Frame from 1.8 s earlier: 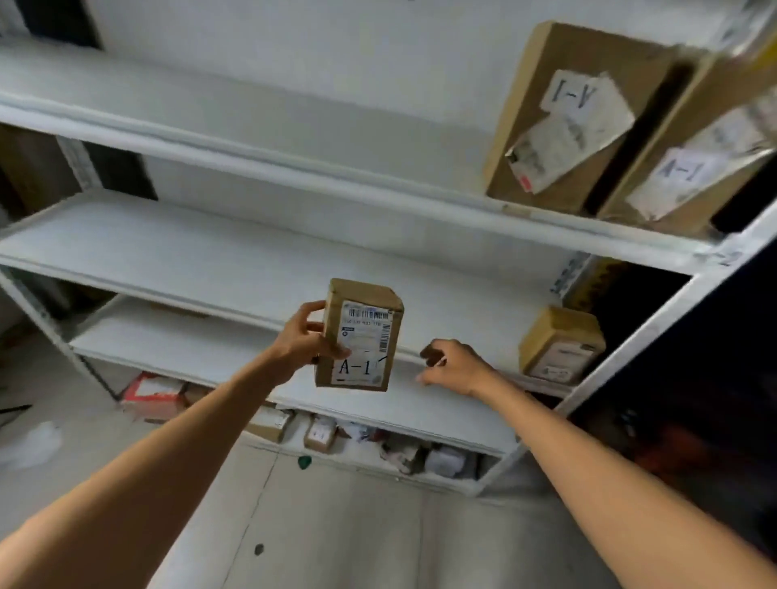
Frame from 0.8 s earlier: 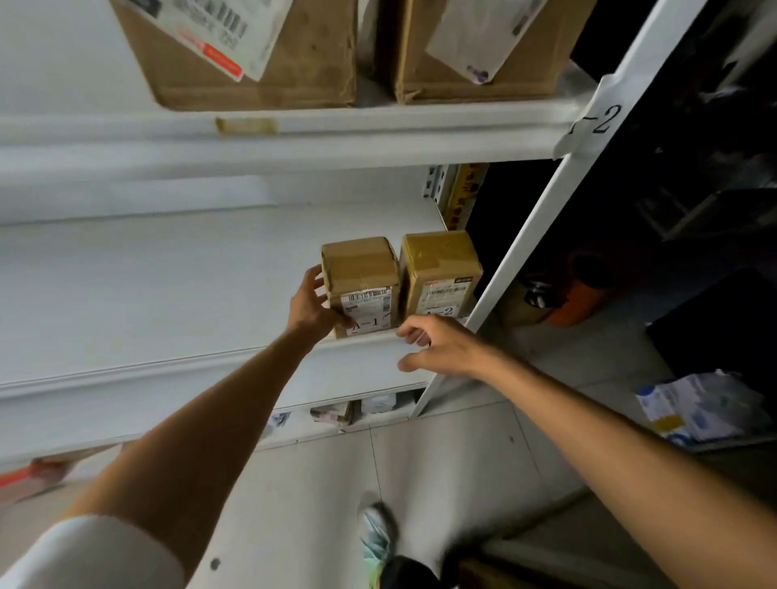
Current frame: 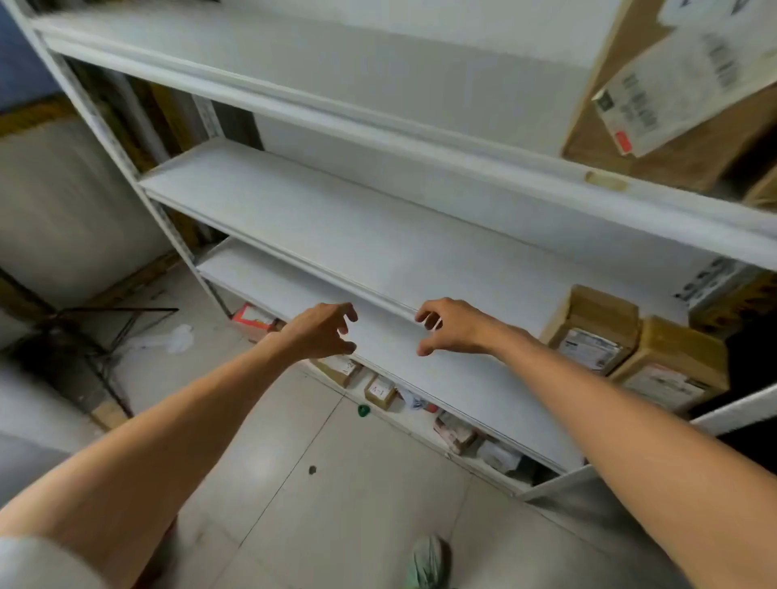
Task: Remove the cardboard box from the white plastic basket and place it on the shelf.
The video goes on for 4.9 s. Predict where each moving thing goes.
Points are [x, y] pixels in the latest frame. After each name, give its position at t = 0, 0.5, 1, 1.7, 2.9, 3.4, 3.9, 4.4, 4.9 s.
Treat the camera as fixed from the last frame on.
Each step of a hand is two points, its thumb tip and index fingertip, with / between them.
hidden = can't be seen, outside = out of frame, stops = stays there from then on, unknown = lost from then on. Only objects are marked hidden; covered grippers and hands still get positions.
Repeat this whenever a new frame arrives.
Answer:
left hand: [356, 347]/[357, 318] outside outside unknown
right hand: [415, 352]/[416, 320] [4, 527]/outside outside unknown

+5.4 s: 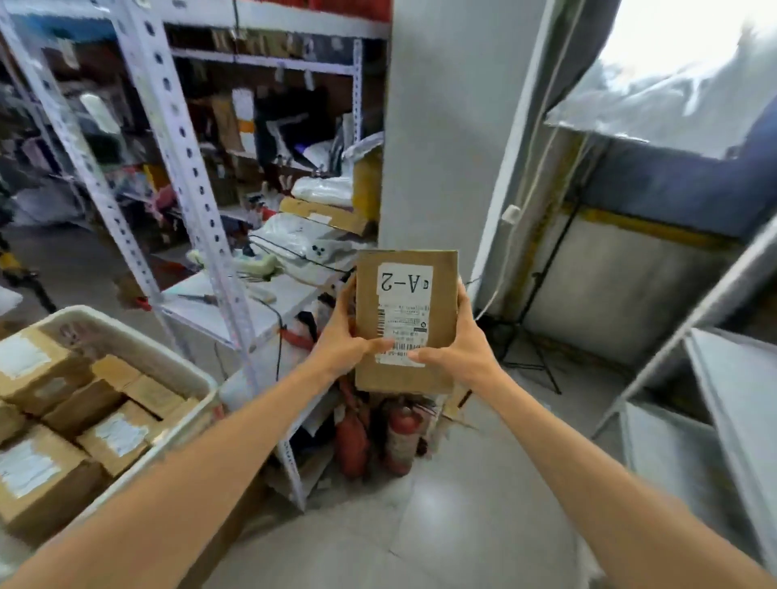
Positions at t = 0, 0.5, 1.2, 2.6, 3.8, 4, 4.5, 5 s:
cardboard box labeled A-2: [406, 321] [753, 380] hidden hidden hidden hidden hidden hidden
left hand: [399, 346]/[361, 280] [700, 401]/[705, 294] unknown
right hand: [407, 356]/[452, 277] [718, 410]/outside unknown

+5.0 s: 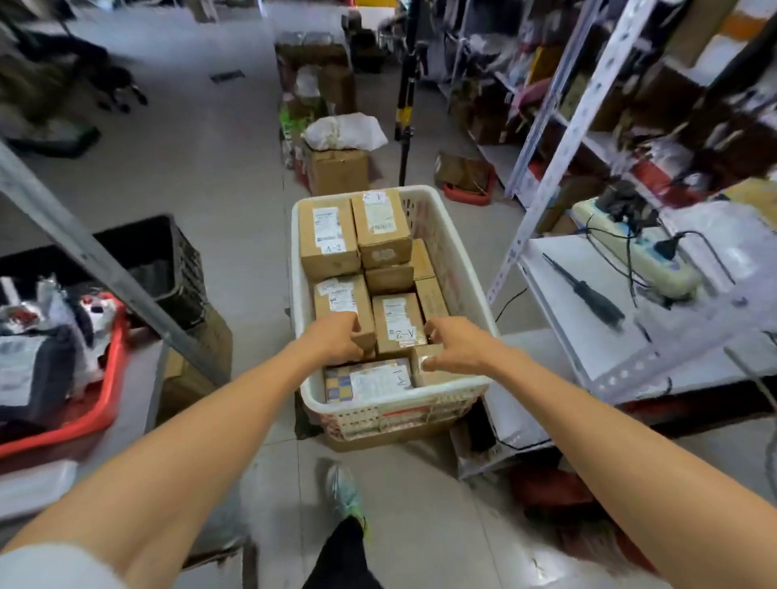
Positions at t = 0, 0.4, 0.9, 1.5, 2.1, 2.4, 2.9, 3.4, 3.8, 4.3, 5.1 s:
worn cardboard box labeled A-2: [381, 226] [381, 226] [380, 223] [393, 250] [399, 257] [403, 234] [438, 264] [581, 481] outside hidden hidden
left hand: [362, 352]/[357, 327] [321, 286]/[317, 269] [363, 241]/[357, 229] [393, 252]/[370, 239] [401, 268]/[364, 233] [394, 256]/[366, 199] [417, 294]/[386, 183] [588, 545]/[558, 383] outside unknown
right hand: [419, 362]/[425, 328] [385, 288]/[391, 269] [392, 218]/[408, 210] [407, 256]/[417, 247] [407, 266]/[420, 227] [400, 245]/[427, 197] [425, 299]/[486, 223] [586, 578]/[725, 470] outside unknown

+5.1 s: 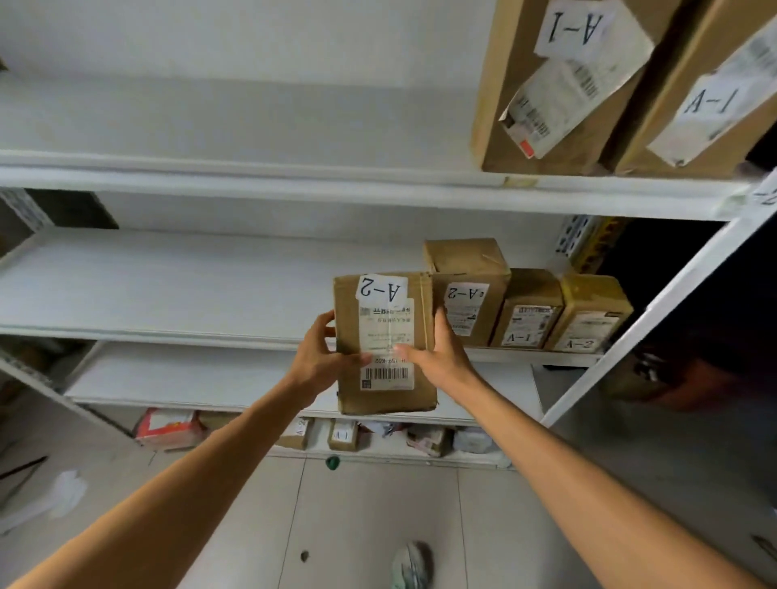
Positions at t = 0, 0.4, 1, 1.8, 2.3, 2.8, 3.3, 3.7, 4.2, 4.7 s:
worn cardboard box labeled A-2: [385, 342] [362, 301] [374, 287] [382, 293] stops
left hand: [378, 362]/[346, 319] [347, 320]/[328, 280] [360, 302]/[341, 274] [263, 330]/[246, 300] outside unknown
right hand: [388, 343]/[429, 304] [364, 279]/[409, 261] [387, 308]/[385, 256] [284, 319]/[273, 295] outside unknown

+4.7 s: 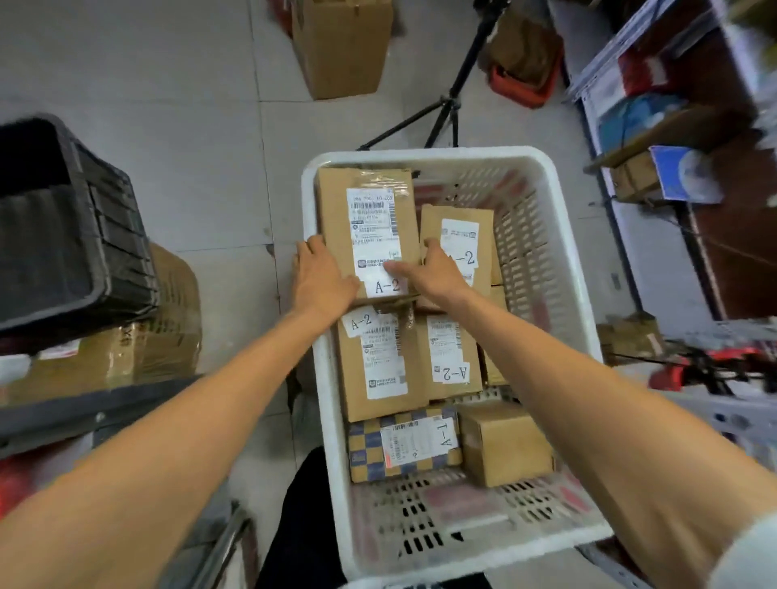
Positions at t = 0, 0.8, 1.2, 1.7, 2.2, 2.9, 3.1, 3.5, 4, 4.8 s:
taped cardboard box labeled A-2: [370, 234] [452, 253] [508, 354] outside outside hidden hidden hidden hidden hidden
left hand: [353, 278]/[324, 241] [446, 287]/[408, 196] [504, 427]/[461, 295] outside/[617, 522] outside unknown
right hand: [388, 265]/[414, 244] [443, 281]/[480, 254] [512, 413]/[571, 342] outside outside unknown

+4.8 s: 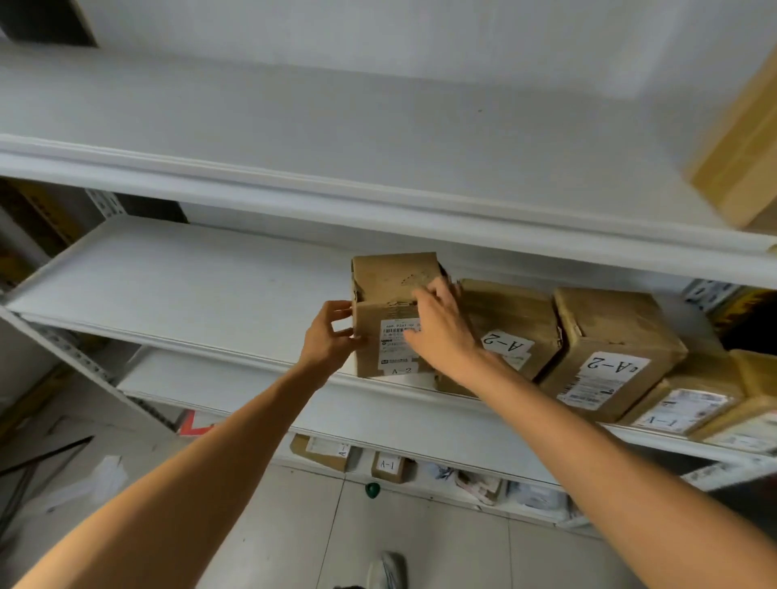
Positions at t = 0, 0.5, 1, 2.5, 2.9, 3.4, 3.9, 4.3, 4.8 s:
left hand: [368, 340]/[353, 309] [380, 337]/[361, 308] [236, 430]/[215, 385] unknown
right hand: [412, 332]/[412, 291] [434, 336]/[406, 297] [285, 394]/[260, 359] unknown

